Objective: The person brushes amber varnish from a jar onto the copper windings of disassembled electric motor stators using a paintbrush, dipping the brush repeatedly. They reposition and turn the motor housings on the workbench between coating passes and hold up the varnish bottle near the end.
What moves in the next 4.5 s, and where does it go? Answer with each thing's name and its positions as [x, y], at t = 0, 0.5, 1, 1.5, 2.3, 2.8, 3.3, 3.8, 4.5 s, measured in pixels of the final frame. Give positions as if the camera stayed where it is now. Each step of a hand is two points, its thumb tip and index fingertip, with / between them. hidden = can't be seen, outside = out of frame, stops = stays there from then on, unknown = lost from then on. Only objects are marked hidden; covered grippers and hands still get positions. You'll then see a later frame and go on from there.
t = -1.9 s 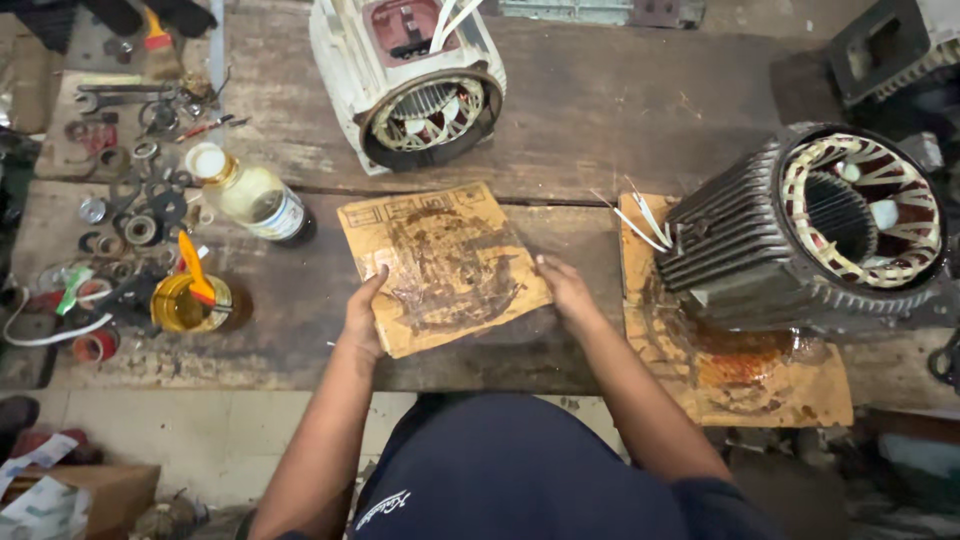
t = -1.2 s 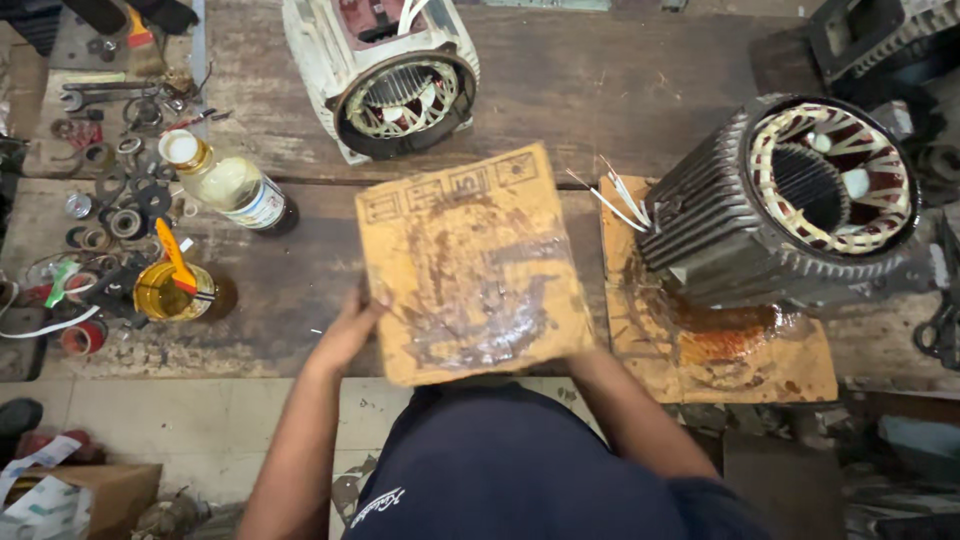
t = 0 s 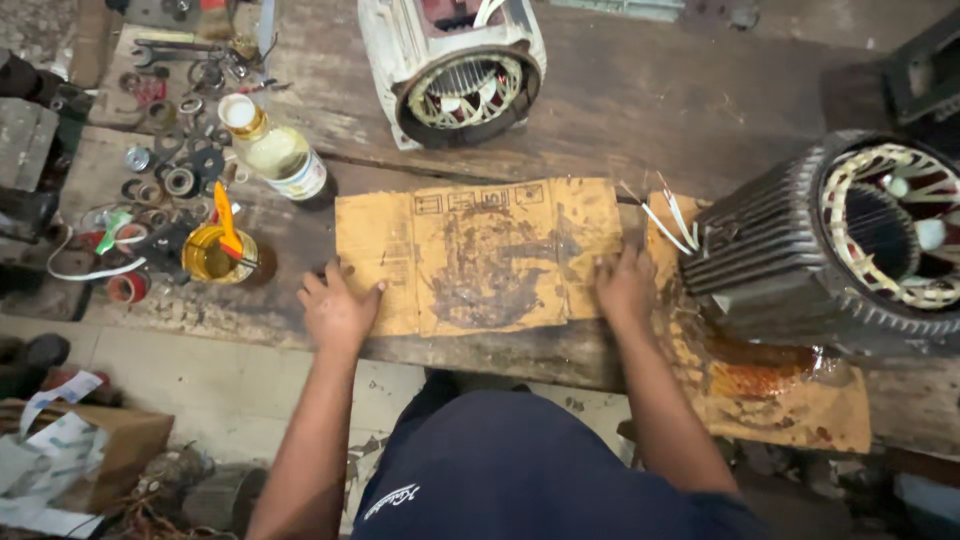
folding stained cardboard sheet: [480, 258] [494, 280] stops
white motor stator with red terminal box: [454, 63] [454, 63] [452, 32] [458, 50] [483, 69] [484, 104] [494, 125] [471, 130] [520, 130]
left hand: [384, 289]/[338, 258] [374, 104]/[362, 98] outside outside [351, 14]/[362, 28] [366, 134]/[387, 133] [384, 188]/[392, 191] [409, 244]/[398, 216] [417, 243]/[404, 210]
right hand: [597, 260]/[625, 237] [566, 207]/[590, 176] [540, 72]/[563, 34] [560, 54]/[557, 41] [599, 56]/[581, 54] [552, 29]/[533, 31] [563, 14]/[556, 15] [399, 48]/outside [425, 96]/[454, 45]

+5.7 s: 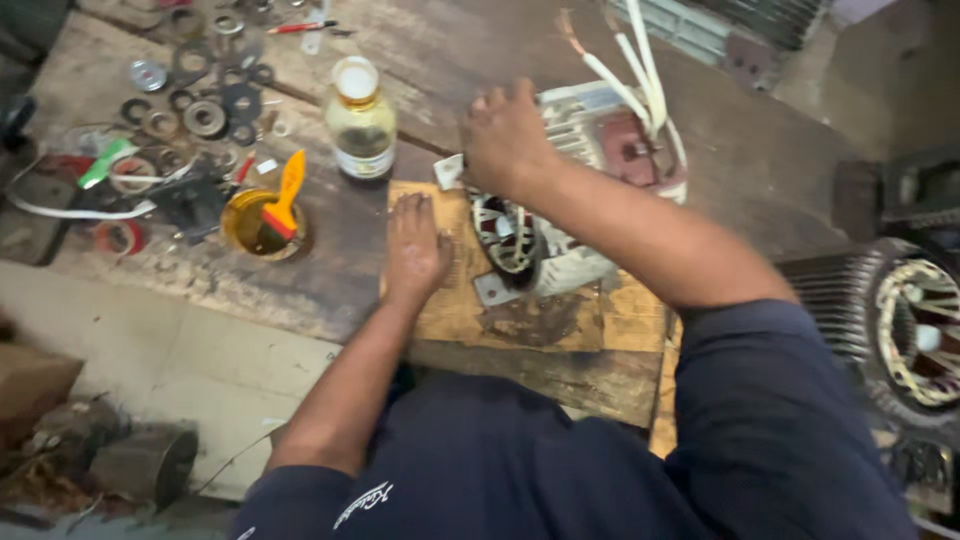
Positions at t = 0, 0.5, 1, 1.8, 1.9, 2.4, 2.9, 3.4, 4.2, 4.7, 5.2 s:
white motor stator with red terminal box: [578, 187] [557, 188] [548, 185] [544, 188] [548, 187] [566, 198] [589, 245] [607, 243] [607, 244] [588, 257] [581, 259]
left hand: [446, 239]/[423, 197] [491, 359]/[486, 335] [586, 390]/[611, 370] [586, 380]/[622, 345] [587, 382]/[623, 348] [603, 411]/[629, 360] [613, 420]/[640, 387] [576, 412]/[576, 397] [483, 226]/[482, 189] [459, 207]/[456, 175] [448, 249]/[435, 211]
right hand: [459, 168]/[472, 126] [718, 87]/[716, 98] [605, 63]/[578, 82] [620, 98]/[631, 125] [628, 103]/[631, 128] [681, 130]/[653, 157] [707, 214]/[691, 228] [775, 236]/[774, 248] [539, 162]/[560, 138] [536, 183]/[534, 165] [648, 278]/[674, 258]

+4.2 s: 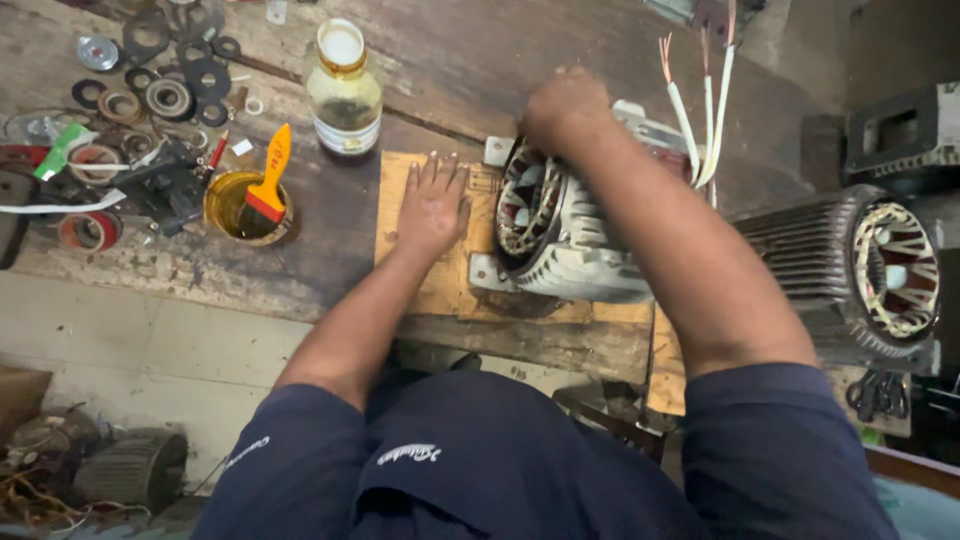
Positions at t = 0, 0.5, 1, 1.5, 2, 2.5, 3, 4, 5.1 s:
white motor stator with red terminal box: [593, 210] [575, 223] [575, 223] [561, 226] stops
grey finned motor stator: [833, 282] [833, 282] [833, 282] [833, 282] [833, 282] [833, 282] [833, 282] [818, 272] [818, 208]
left hand: [471, 198]/[468, 161] [447, 179]/[442, 146] [439, 223]/[423, 185] [461, 325]/[406, 246] [444, 322]/[400, 254] [447, 312]/[396, 238] [583, 365]/[560, 312] [789, 334]/[771, 234] [810, 131]/[749, 107]
right hand: [525, 129]/[544, 103] [524, 150]/[520, 132] [646, 236]/[671, 214] [582, 305]/[623, 283] [555, 311]/[615, 281] [561, 310]/[612, 280] [783, 410]/[809, 400] [872, 376]/[857, 344] [951, 184]/[926, 178]

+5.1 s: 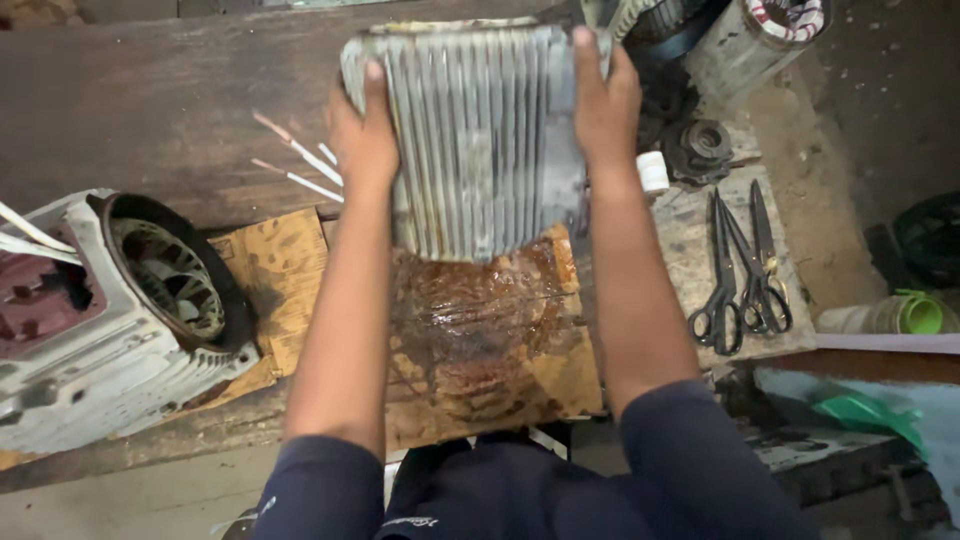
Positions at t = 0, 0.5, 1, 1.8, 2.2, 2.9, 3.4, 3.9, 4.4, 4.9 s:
grey finned motor stator: [480, 138] [463, 64] [454, 96] [454, 96] [454, 96] [454, 96] [454, 96] [466, 89] stops
square varnish-soaked cardboard sheet: [480, 322] [480, 322] [480, 322] [466, 302] [474, 303] stops
left hand: [375, 68]/[338, 67] outside/[361, 13] [364, 146]/[333, 120] [372, 389]/[348, 368] [384, 391]/[357, 369] [346, 322]/[313, 295] [361, 105]/[412, 123] [371, 102]/[414, 109] [360, 98]/[402, 109] [377, 133]/[371, 142]

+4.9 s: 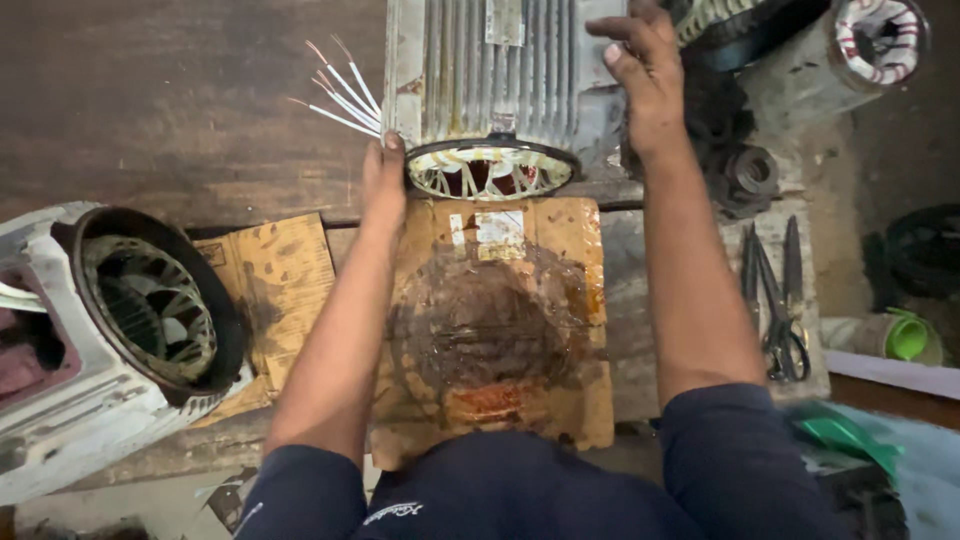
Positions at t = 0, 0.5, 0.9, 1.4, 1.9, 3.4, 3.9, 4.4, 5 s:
grey finned motor stator: [495, 90] [476, 65] [482, 52] [489, 67] [485, 72] [469, 51] [469, 53] [469, 54] [476, 61]
left hand: [392, 128]/[381, 130] [343, 12]/[371, 23] [405, 173]/[371, 136] [429, 389]/[402, 331] [425, 359]/[409, 315] [411, 290]/[400, 261] [415, 299]/[400, 267] [413, 297]/[400, 265] [407, 297]/[400, 264]
right hand: [609, 59]/[601, 30] [554, 55]/[560, 46] outside [579, 23]/[614, 29] [494, 89]/[543, 64] outside unknown

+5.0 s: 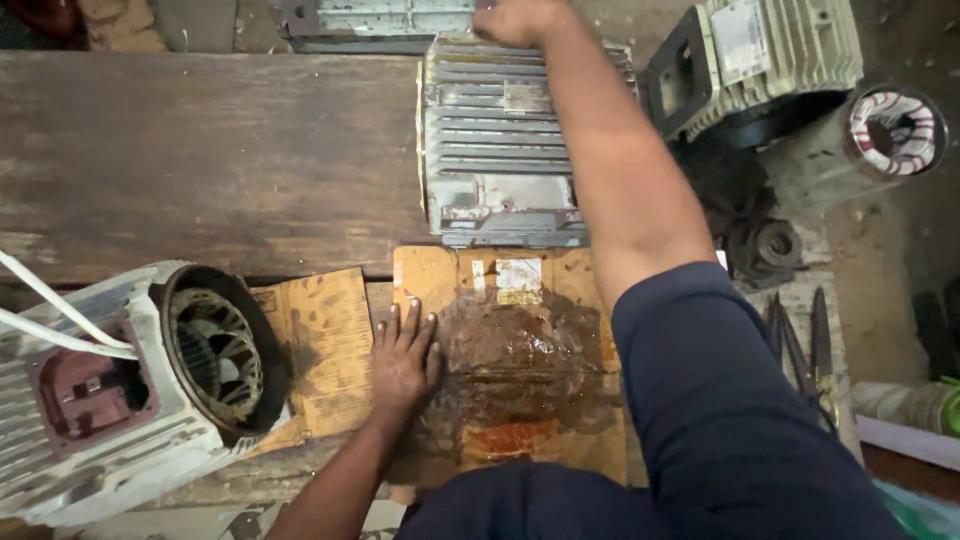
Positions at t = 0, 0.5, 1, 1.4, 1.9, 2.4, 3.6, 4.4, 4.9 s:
grey finned motor stator: [510, 138] [521, 167] [530, 226] [534, 261] [531, 288] [526, 296] [541, 273] [520, 294] [520, 307]
left hand: [435, 347]/[431, 316] [429, 343]/[431, 312] [429, 319]/[376, 258] [503, 265]/[434, 194] [494, 336]/[451, 290] [480, 389]/[430, 335] [426, 277]/[423, 247] [475, 491]/[478, 477] [610, 484]/[621, 438]
right hand: [451, 17]/[470, 19] [474, 44]/[497, 38] [487, 132]/[522, 104] [491, 167]/[524, 136] [506, 252]/[551, 218] [549, 294]/[571, 267] [452, 188]/[458, 181] [524, 186]/[518, 177] unknown

